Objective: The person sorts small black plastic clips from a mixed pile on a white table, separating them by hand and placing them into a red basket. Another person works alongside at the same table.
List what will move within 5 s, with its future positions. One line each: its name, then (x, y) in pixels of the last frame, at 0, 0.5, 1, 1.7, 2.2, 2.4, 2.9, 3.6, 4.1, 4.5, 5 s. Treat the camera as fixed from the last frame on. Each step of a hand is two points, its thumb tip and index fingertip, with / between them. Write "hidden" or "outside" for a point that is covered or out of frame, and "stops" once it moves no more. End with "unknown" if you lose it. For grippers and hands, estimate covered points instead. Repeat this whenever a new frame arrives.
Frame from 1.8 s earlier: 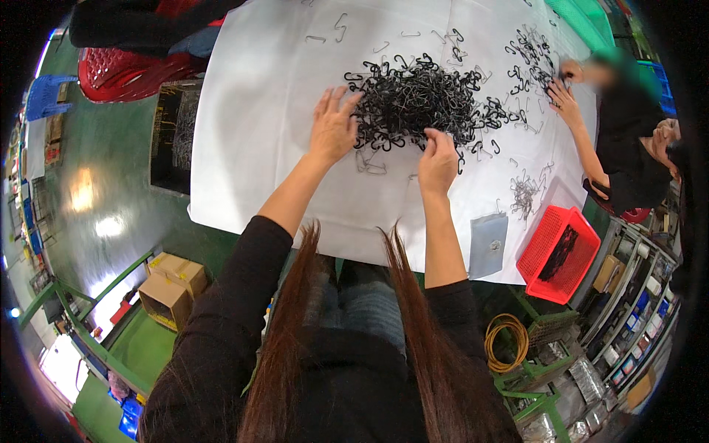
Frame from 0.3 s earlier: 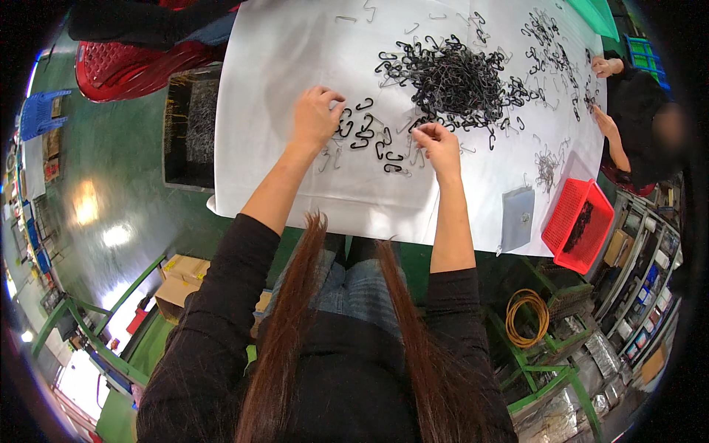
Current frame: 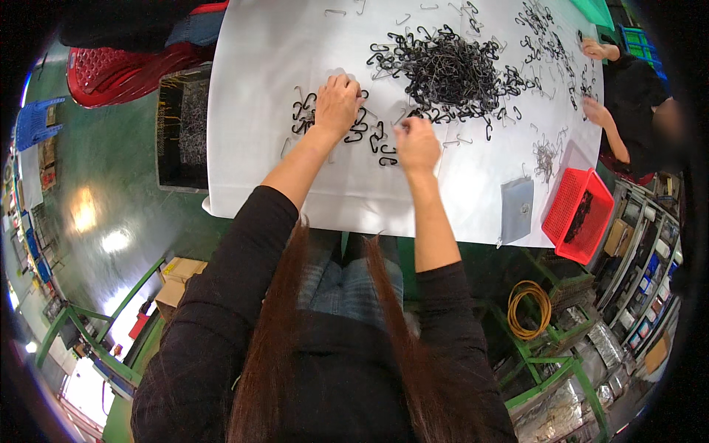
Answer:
handful of black plastic clips: hidden hidden hidden hidden (325, 167) (324, 163) (348, 161) (316, 155) (279, 157) (290, 137) (287, 153)
left hand: (362, 100)/(356, 94) (320, 111)/(331, 109) (340, 138)/(341, 130) (317, 134)/(335, 131) (313, 145)/(330, 148) (316, 143)/(331, 146) (338, 138)/(356, 145) (300, 135)/(319, 140) (261, 141)/(280, 135) (268, 123)/(292, 117) (268, 141)/(286, 135)
right hand: (395, 129)/(406, 125) (380, 123)/(378, 117) (381, 118)/(385, 114) (366, 131)/(368, 130) (366, 147)/(373, 145) (351, 157)/(356, 151) (384, 160)/(391, 157) (338, 127)/(336, 111) (336, 92)/(331, 86) (310, 108)/(311, 101) (344, 100)/(343, 91)

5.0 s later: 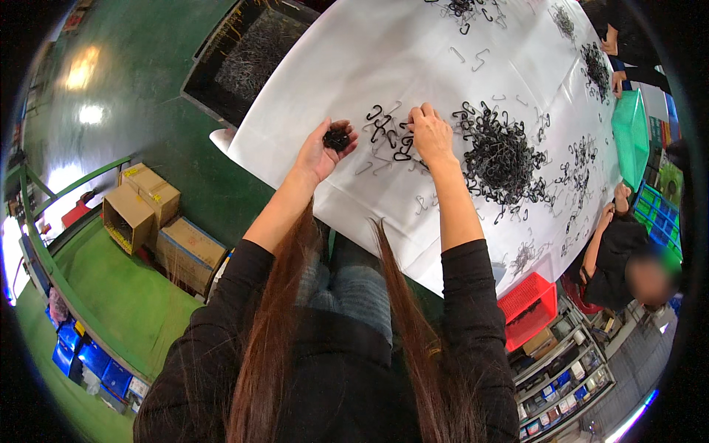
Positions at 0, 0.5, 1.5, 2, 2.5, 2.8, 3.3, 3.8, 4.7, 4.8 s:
handful of black plastic clips: (336, 140) (352, 138) (338, 142) (318, 147) (352, 152) (370, 153) (348, 155) (348, 155) (337, 162) (342, 164)
left hand: (326, 118)/(344, 124) (340, 116)/(364, 121) (325, 119)/(348, 123) (306, 124)/(327, 129) (343, 127)/(364, 136) (363, 127)/(383, 136) (343, 130)/(362, 138) (341, 130)/(361, 138) (328, 138)/(348, 145) (333, 138)/(355, 146)
right hand: (410, 126)/(415, 118) (388, 124)/(392, 114) (377, 137)/(388, 136) (375, 135)/(379, 130) (421, 142)/(429, 138) (408, 139)/(407, 132) (413, 145)/(420, 141) (406, 154)/(410, 149) (393, 153)/(399, 152) (387, 156)/(392, 154)

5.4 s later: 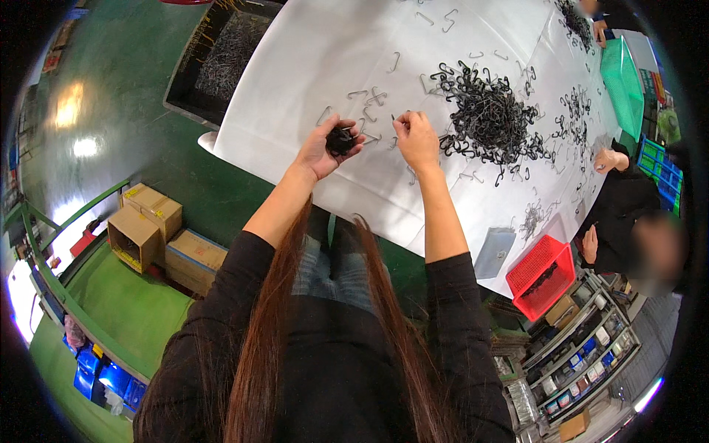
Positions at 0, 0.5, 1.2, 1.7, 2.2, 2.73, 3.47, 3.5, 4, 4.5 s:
handful of black plastic clips: (340, 141) (348, 134) (358, 151) (345, 154) (361, 157) (361, 177) (362, 181) (366, 180) (493, 232) hidden
left hand: (334, 113)/(351, 123) (341, 110)/(358, 117) (356, 123)/(373, 135) (342, 128)/(360, 139) (360, 130)/(377, 142) (352, 151)/(369, 158) (354, 157)/(371, 163) (360, 156)/(376, 162) (503, 215)/(504, 229) (516, 231)/(524, 212)
right hand: (393, 126)/(398, 123) (408, 145)/(417, 140) (432, 154)/(436, 151) (410, 150)/(418, 150) (427, 162)/(429, 161) (409, 146)/(408, 147) (411, 155)/(413, 151) (413, 158)/(415, 154) (497, 272)/(499, 269) (477, 299)/(478, 297)

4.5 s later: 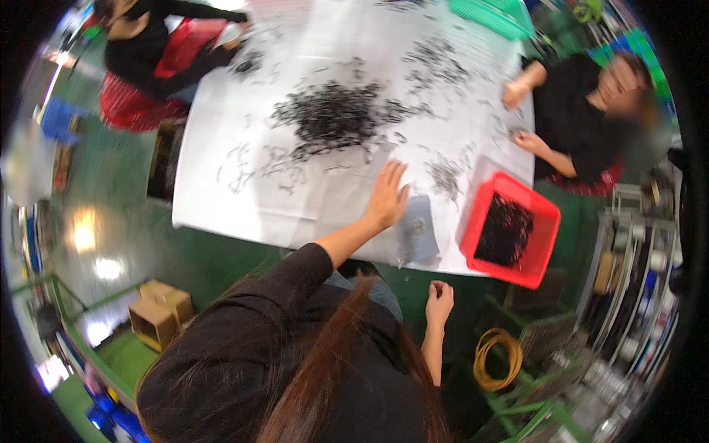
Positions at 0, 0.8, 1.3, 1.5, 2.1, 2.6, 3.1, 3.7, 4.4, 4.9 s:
bunch of grey metal hooks: (264, 168) (241, 150) (240, 152) (240, 153) (238, 143) (203, 166) (210, 159) stops
left hand: (408, 190)/(403, 167) (267, 172)/(266, 150) (284, 152)/(285, 133) (273, 176)/(276, 155) (269, 155)/(274, 135) (242, 162)/(238, 143) (252, 151)/(254, 150) (254, 158)/(256, 159) (255, 124)/(259, 130) (260, 114)/(262, 116)
right hand: (432, 285)/(434, 283) (388, 282)/(389, 280) (361, 292)/(364, 291) (355, 290)/(357, 289) (350, 287)/(354, 286) (334, 269)/(339, 269) (274, 125)/(280, 123) (292, 116)/(296, 116) (296, 125)/(299, 121) (291, 113)/(295, 115)

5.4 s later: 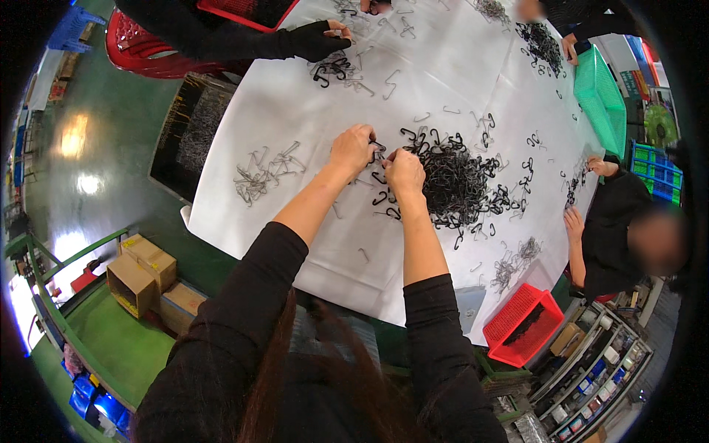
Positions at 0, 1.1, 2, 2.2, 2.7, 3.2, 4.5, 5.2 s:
handful of black plastic clips: hidden (323, 179) (175, 209) (165, 207) (235, 190) (285, 179) (317, 196) (322, 198)
bunch of grey metal hooks: (264, 174) (264, 174) (239, 162) hidden hidden hidden hidden hidden
left hand: (374, 147)/(370, 138) (320, 154)/(327, 167) (167, 190)/(174, 196) (157, 187)/(163, 194) (233, 165)/(244, 179) (279, 155)/(291, 166) (315, 171)/(332, 180) (318, 173)/(335, 183)
right hand: (384, 162)/(393, 161) (408, 136)/(415, 132) (232, 164)/(251, 138) (201, 143)/(208, 118) (334, 194)/(343, 193) (344, 161)/(350, 152) (404, 194)/(407, 198) (381, 196)/(392, 197)

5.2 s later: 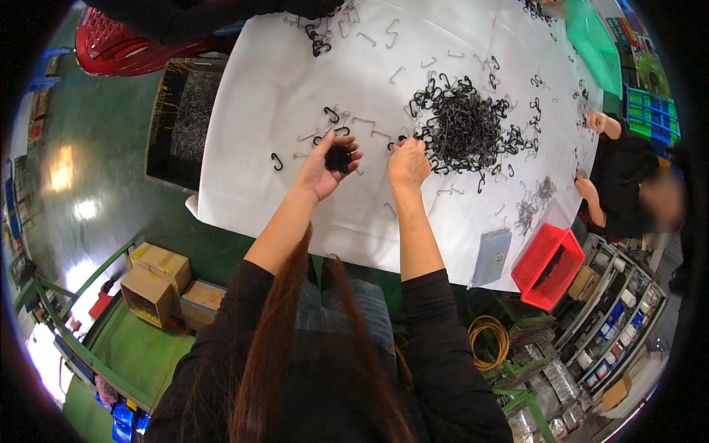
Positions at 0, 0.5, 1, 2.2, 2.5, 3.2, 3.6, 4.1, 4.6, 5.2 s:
handful of black plastic clips: (338, 157) (310, 158) (285, 162) (262, 191) (272, 185) (297, 172) (299, 177) (302, 180) (225, 181) (179, 204)
few grey metal hooks: hidden hidden hidden (300, 141) (300, 141) (300, 141) (300, 141) (300, 141) (300, 141) (175, 139)
left hand: (330, 132)/(349, 140) (296, 134)/(319, 137) (269, 139)/(291, 137) (243, 175)/(262, 171) (254, 167)/(273, 166) (278, 152)/(301, 148) (282, 155)/(304, 153) (285, 158)/(306, 159) (210, 162)/(223, 164) (163, 192)/(174, 185)
right hand: (396, 148)/(407, 148) (339, 126)/(347, 122) (345, 123)/(349, 119) (282, 170)/(289, 165) (324, 143)/(333, 139) (340, 150)/(343, 143) (333, 169)/(340, 165) (346, 191)/(368, 171) (361, 79)/(393, 60) (195, 145)/(199, 116)

